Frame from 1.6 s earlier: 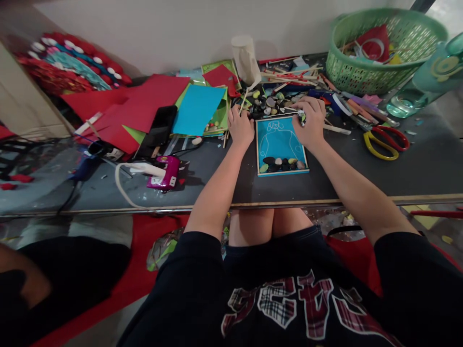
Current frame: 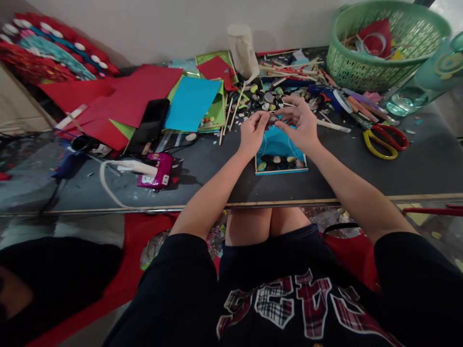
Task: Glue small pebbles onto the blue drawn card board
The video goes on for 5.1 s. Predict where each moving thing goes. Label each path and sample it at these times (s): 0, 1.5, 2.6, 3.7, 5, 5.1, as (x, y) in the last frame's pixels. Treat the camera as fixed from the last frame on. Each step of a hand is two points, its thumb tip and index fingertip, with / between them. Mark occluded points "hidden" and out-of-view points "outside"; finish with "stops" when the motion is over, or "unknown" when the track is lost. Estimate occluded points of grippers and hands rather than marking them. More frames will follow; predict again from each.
left hand: (265, 113)/(273, 118) (278, 124)/(282, 121) stops
right hand: (273, 125)/(279, 102) (269, 133)/(275, 110) (271, 134)/(278, 104) stops

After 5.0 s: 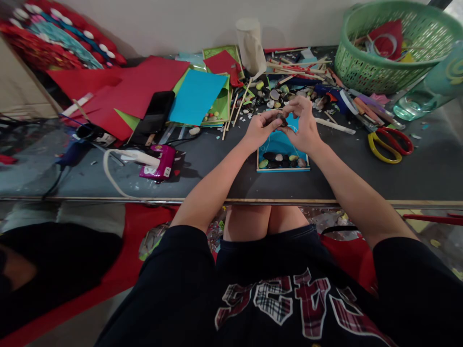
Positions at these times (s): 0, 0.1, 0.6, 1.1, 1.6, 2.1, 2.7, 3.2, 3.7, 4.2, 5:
right hand: (277, 131)/(282, 104) (276, 132)/(282, 104) (275, 133)/(280, 106) (276, 134)/(282, 106) (276, 131)/(281, 106) (275, 132)/(284, 102) (282, 126)/(289, 100) stops

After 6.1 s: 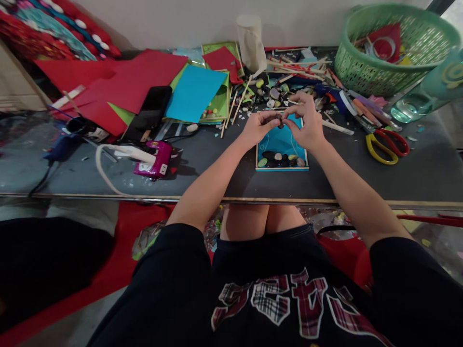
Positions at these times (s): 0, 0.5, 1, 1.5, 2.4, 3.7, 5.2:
left hand: (280, 120)/(284, 120) (279, 120)/(283, 123) (273, 113)/(279, 115) (276, 114)/(283, 115) (278, 119)/(284, 124) (277, 108)/(281, 126) (279, 110)/(276, 129)
right hand: (280, 121)/(285, 103) (281, 124)/(276, 113) (285, 121)/(278, 113) (287, 121)/(285, 100) (280, 121)/(276, 112) (287, 125)/(285, 112) (280, 121)/(277, 104)

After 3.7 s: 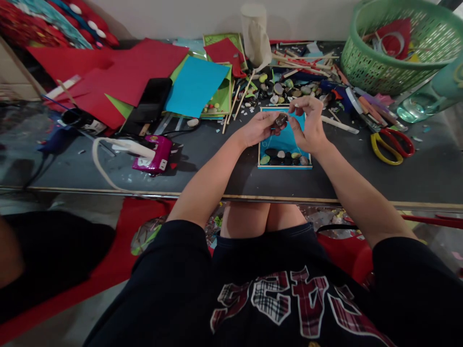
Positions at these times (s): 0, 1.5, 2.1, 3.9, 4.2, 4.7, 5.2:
dark oval pebble: (281, 121) (280, 123) (280, 112) (281, 107) (283, 109) (287, 112) (288, 111)
left hand: (281, 104)/(284, 123) (284, 107)/(280, 126) (279, 97)/(286, 109) (278, 113)/(283, 101) (282, 117)/(286, 104) (286, 120)/(288, 107) (287, 119)/(290, 107)
right hand: (292, 122)/(289, 109) (286, 117)/(281, 100) (291, 115)/(299, 94) (295, 109)/(300, 96) (285, 115)/(293, 100) (285, 114)/(289, 103) (288, 110)/(289, 99)

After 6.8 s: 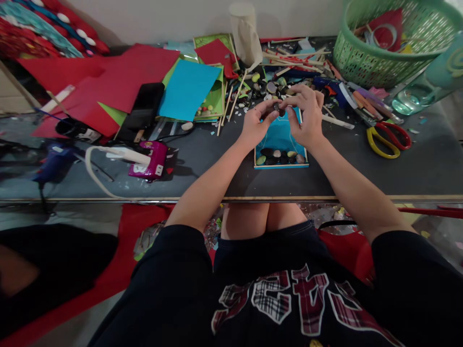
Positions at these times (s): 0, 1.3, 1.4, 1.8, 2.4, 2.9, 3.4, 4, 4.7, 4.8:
dark oval pebble: (281, 109) (278, 111) (279, 112) (278, 118) (277, 125) stops
left hand: (276, 115)/(281, 103) (278, 110)/(280, 105) (279, 112)/(280, 106) (283, 116)/(280, 115) (280, 131)/(278, 124) (284, 126)/(284, 120) (281, 116)/(281, 121) (281, 116)/(276, 120) (253, 99)/(246, 85) (256, 101)/(256, 89)
right hand: (287, 109)/(281, 97) (286, 115)/(288, 94) (287, 114)/(290, 92) (286, 107)/(302, 78) (281, 107)/(288, 83) (274, 125)/(286, 93) (277, 118)/(290, 88) (277, 117)/(291, 87) (293, 96)/(288, 97) (289, 99)/(285, 101)

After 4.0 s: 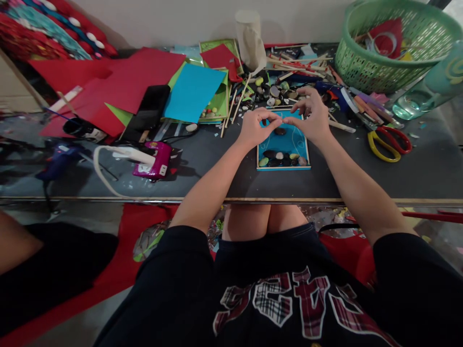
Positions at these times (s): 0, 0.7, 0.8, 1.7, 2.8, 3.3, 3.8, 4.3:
left hand: (284, 119)/(279, 122) (256, 102)/(250, 89) (260, 104)/(259, 92) (278, 113)/(273, 117) (274, 115)/(279, 116) (280, 127)/(277, 112) (280, 137)/(278, 131) (281, 136)/(277, 132)
right hand: (280, 120)/(293, 91) (296, 100)/(291, 100) (292, 102)/(287, 104) (280, 114)/(277, 112) (278, 116)/(283, 118) (281, 115)/(286, 118) (278, 129)/(282, 133) (280, 129)/(282, 134)

